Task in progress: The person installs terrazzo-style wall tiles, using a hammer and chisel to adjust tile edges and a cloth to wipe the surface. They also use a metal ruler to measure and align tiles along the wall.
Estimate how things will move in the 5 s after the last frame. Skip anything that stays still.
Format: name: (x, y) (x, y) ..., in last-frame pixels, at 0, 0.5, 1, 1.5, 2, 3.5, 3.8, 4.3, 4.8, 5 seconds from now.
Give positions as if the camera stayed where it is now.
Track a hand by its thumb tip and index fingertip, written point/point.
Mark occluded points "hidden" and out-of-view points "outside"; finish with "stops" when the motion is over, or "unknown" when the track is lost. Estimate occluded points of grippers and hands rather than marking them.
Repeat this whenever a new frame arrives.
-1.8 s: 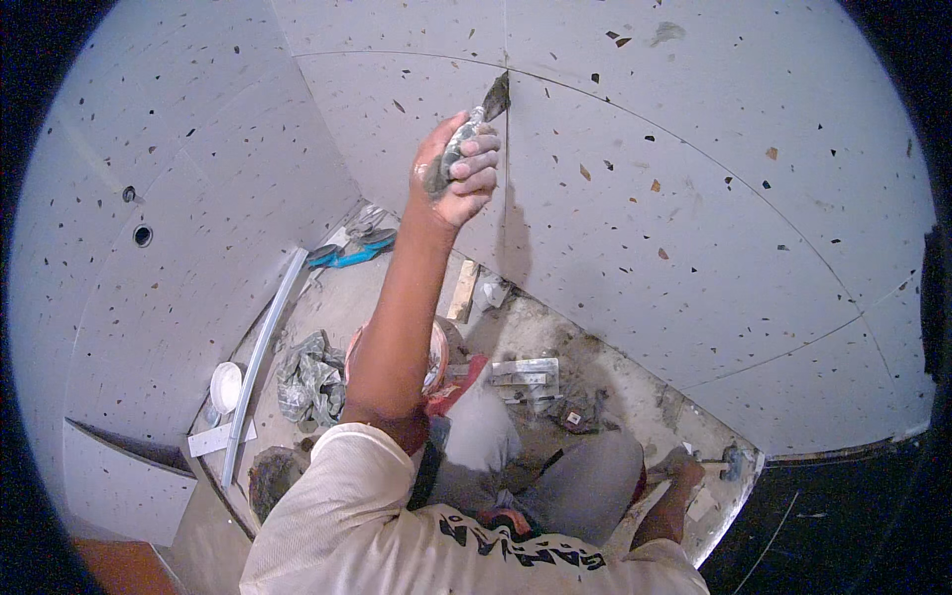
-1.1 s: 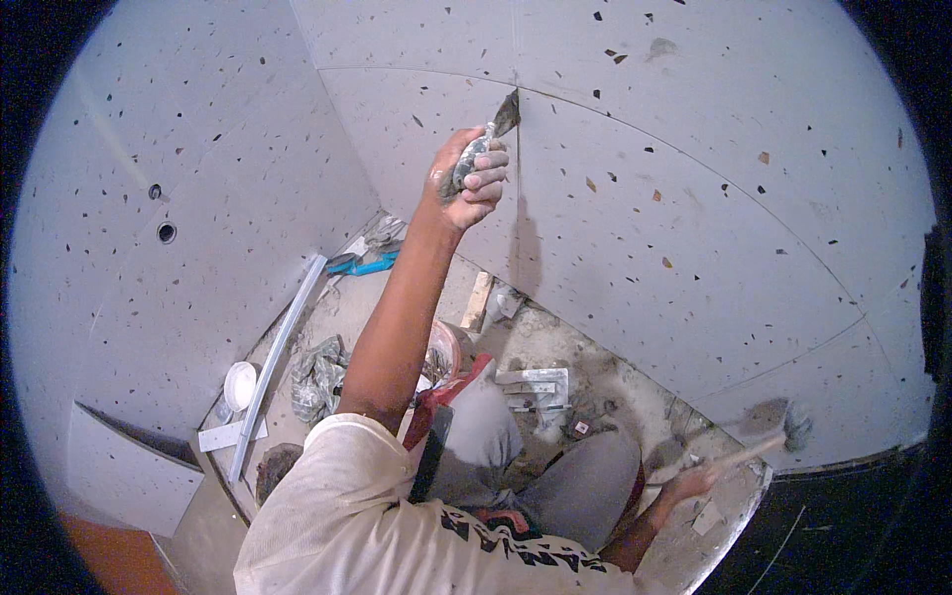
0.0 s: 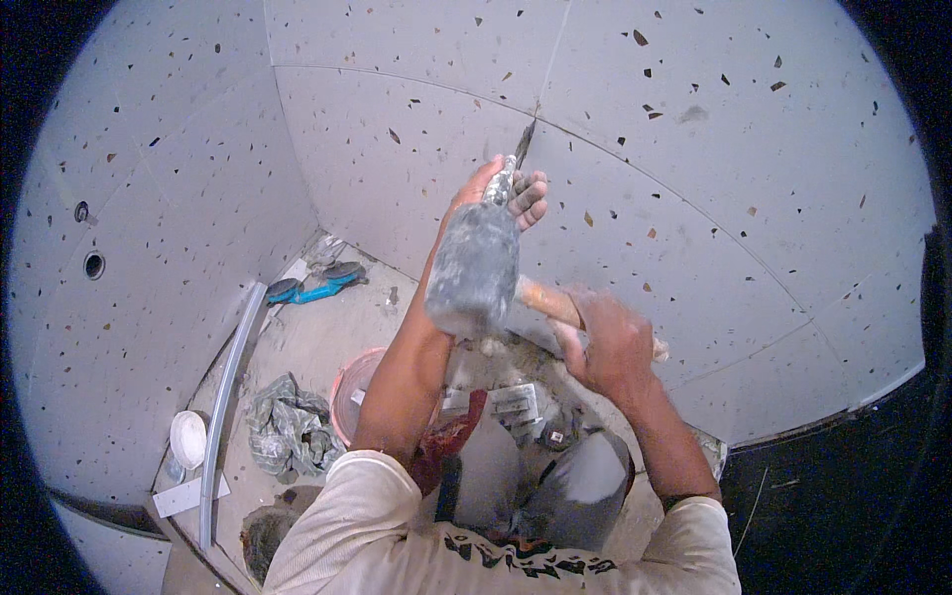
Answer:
putty knife with mortar-stained handle: (510, 168) (507, 173) (503, 174) (510, 162) (507, 158) (496, 169) (496, 169) (503, 147) (518, 143) (507, 143)
rubber mallet with wooden handle: (524, 292) (501, 322) (706, 255) (693, 222) (660, 205) (646, 263) (644, 248) (621, 227) (639, 218) (648, 224)
left hand: (497, 161)/(520, 170) (497, 158)/(516, 176) (488, 163)/(513, 177) (507, 184)/(495, 165) (500, 181)/(490, 163) (599, 211)/(601, 202) (594, 199)/(598, 187) (493, 165)/(482, 165) stops
right hand: (561, 333)/(573, 301) (551, 331)/(557, 296) (667, 267)/(671, 259) (713, 210)/(722, 219) (664, 173)/(677, 188) (674, 286)/(672, 261) (697, 293)/(701, 259) (673, 269)/(699, 235) (690, 265)/(715, 227) (696, 269)/(718, 228)

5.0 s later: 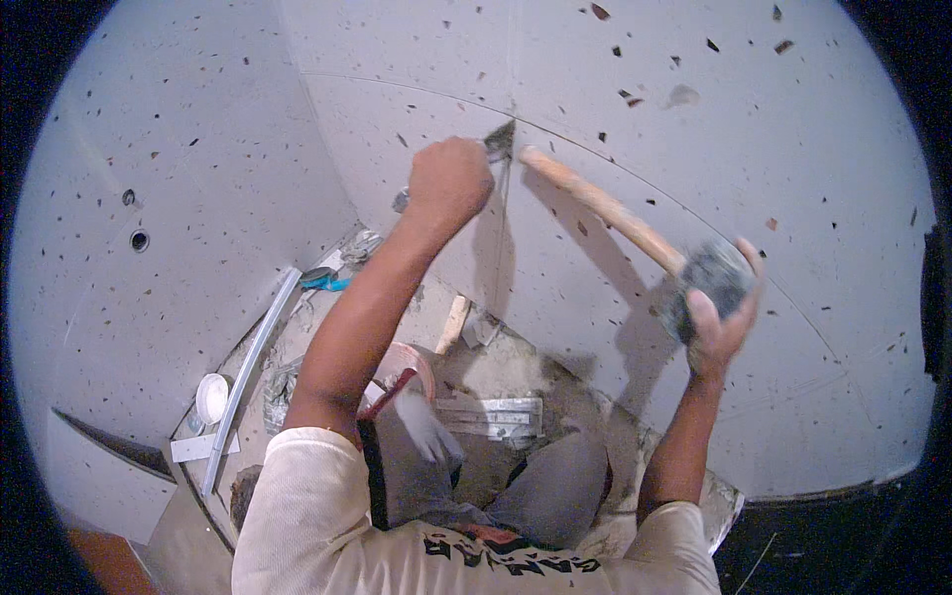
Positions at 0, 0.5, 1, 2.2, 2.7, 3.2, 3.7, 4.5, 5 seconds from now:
putty knife with mortar-stained handle: (492, 146) (495, 142) (509, 149) (770, 442) (809, 445) (813, 445) (821, 455) (828, 451) (824, 444)
rubber mallet with wooden handle: (643, 237) (626, 218) (638, 265) (784, 521) (798, 531) (796, 526) (797, 525) (830, 504) (841, 483)
left hand: (477, 169)/(471, 171) (483, 168)/(474, 171) (490, 165)/(483, 165) (773, 441)/(766, 438) (819, 424)/(806, 428) (825, 420)/(809, 424) (831, 430)/(820, 428) (834, 417)/(827, 426) (830, 411)/(822, 431)
right hand: (695, 296)/(735, 247) (681, 266)/(725, 218) (680, 321)/(727, 265) (771, 591)/(803, 573) outside/(805, 583) (781, 593)/(802, 578) (781, 593)/(803, 576) (821, 573)/(845, 547) (841, 544)/(853, 518)

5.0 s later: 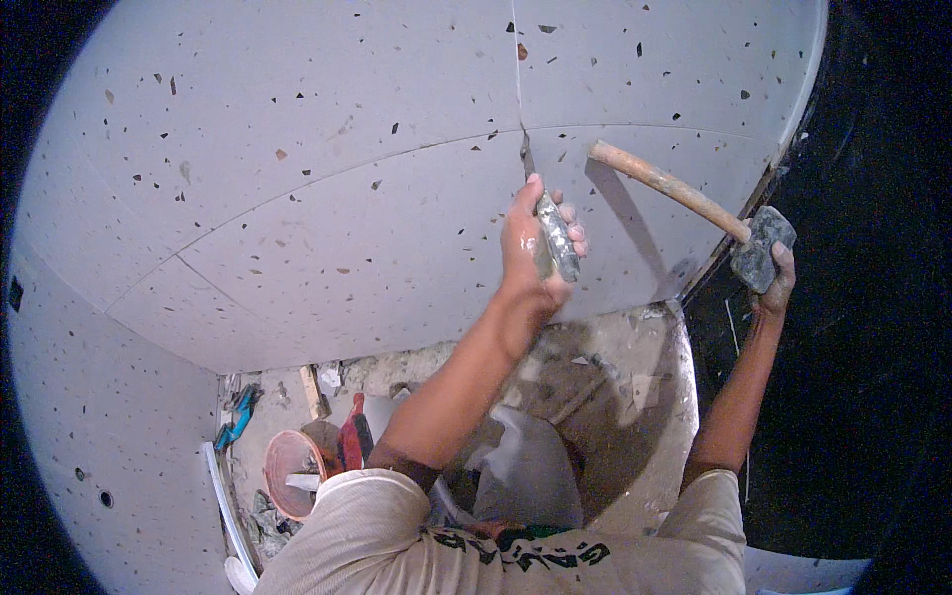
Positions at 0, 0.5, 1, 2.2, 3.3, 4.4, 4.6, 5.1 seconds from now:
putty knife with mortar-stained handle: (544, 208) (533, 217) (521, 218) (535, 275) (535, 290) (520, 296) (525, 296) (524, 349)
rubber mallet with wooden handle: (699, 204) (661, 186) (681, 184) (671, 258) (667, 261) (649, 267) (644, 301) (635, 356)
left hand: (534, 177)/(554, 198) (514, 187)/(538, 203) (506, 185)/(531, 201) (529, 246)/(545, 269) (528, 265)/(546, 285) (513, 267)/(528, 288) (521, 268)/(535, 290) (521, 329)/(532, 345)
right hand: (775, 245)/(763, 213) (745, 211)/(731, 176) (755, 197)/(736, 155) (742, 280)/(740, 232) (738, 287)/(735, 249) (713, 280)/(706, 244) (708, 314)/(702, 282) (691, 371)/(690, 345)

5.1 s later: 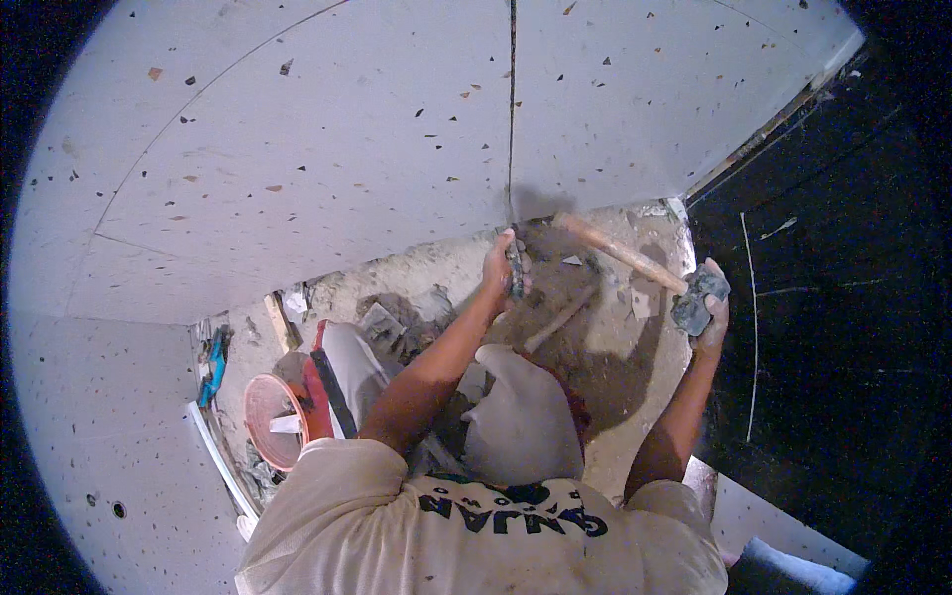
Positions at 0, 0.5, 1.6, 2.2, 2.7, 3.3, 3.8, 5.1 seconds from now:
putty knife with mortar-stained handle: (513, 253) (522, 256) (515, 259) (510, 261) (514, 258) (528, 278) hidden hidden
rubber mallet with wooden handle: (646, 268) (627, 278) (619, 217) (622, 220) (607, 225) (605, 324) (548, 303) hidden
left hand: (510, 230)/(523, 248) (518, 234)/(530, 249) (507, 239)/(518, 254) (505, 240)/(515, 258) (516, 232)/(527, 250) (537, 290)/(530, 293) (345, 241)/(338, 260) (261, 228)/(255, 268)
right hand: (712, 297)/(708, 263) (689, 305)/(690, 277) (674, 219)/(668, 199) (668, 223)/(661, 201) (676, 236)/(669, 220) (644, 352)/(643, 342) (585, 306)/(596, 280) (407, 356)/(409, 332)

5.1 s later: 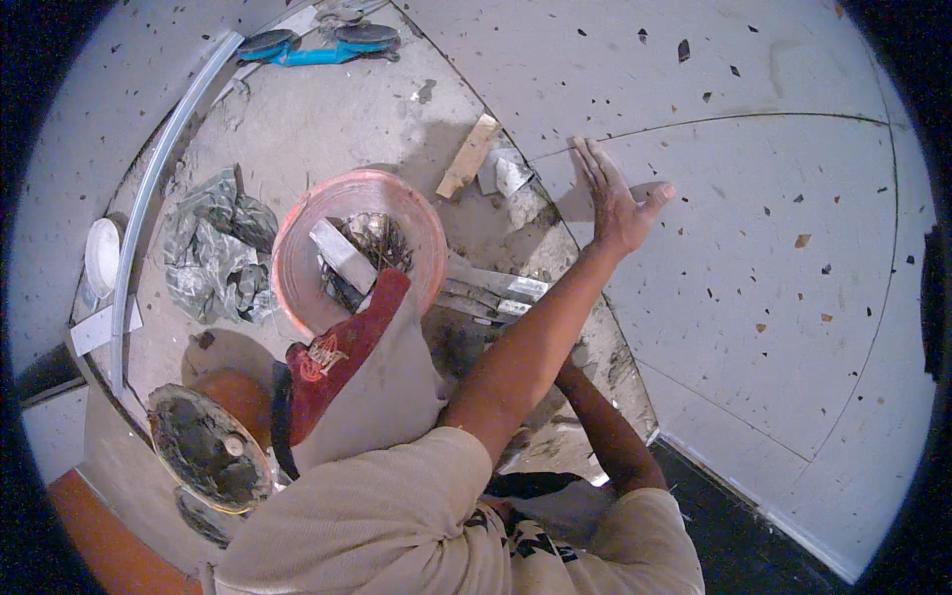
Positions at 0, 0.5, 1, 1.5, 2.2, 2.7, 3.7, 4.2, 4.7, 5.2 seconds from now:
rubber mallet with wooden handle: hidden (524, 283) (516, 246) (529, 240) (514, 260) (552, 233) (516, 270) (571, 279) (541, 322) (571, 267)
left hand: (674, 194)/(583, 142) (672, 195)/(585, 143) (664, 198)/(601, 160) (662, 187)/(585, 144) (662, 194)/(593, 153) (655, 194)/(602, 146) (650, 166)/(572, 130) (602, 125)/(546, 116) (598, 120)/(545, 109) (589, 118)/(539, 109)
right hand: (516, 347)/(524, 322) (527, 334)/(533, 301) (545, 289)/(552, 270) (551, 275)/(562, 247) (541, 285)/(552, 258) (561, 276)/(573, 250) (547, 317)/(554, 305) (568, 325)/(578, 326) (555, 335)/(568, 338) (565, 307)/(579, 301)

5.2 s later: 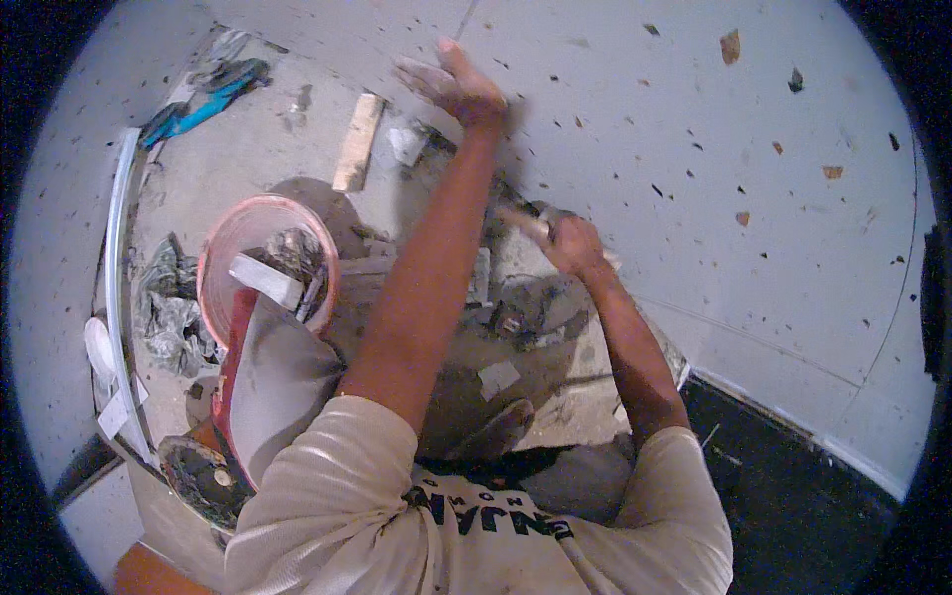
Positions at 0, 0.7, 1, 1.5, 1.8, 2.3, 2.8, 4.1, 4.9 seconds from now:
rubber mallet with wooden handle: (515, 217) (519, 265) (518, 270) (517, 267) (518, 267) (518, 267) (522, 270) (497, 190) (514, 303)
left hand: (451, 50)/(407, 66) (472, 101)/(441, 117) (464, 125)/(451, 109) (465, 120)/(464, 124) (463, 124)/(458, 107) (500, 103)/(449, 102) (513, 113)/(452, 106) (518, 139)/(436, 100) (523, 115)/(444, 103)
right hand: (519, 262)/(537, 251) (533, 290)/(550, 285) (529, 292)/(548, 289) (530, 292)/(544, 283) (525, 292)/(537, 283) (523, 297)/(537, 284) (535, 298)/(541, 276) (526, 227)/(554, 209) (559, 308)/(579, 286)

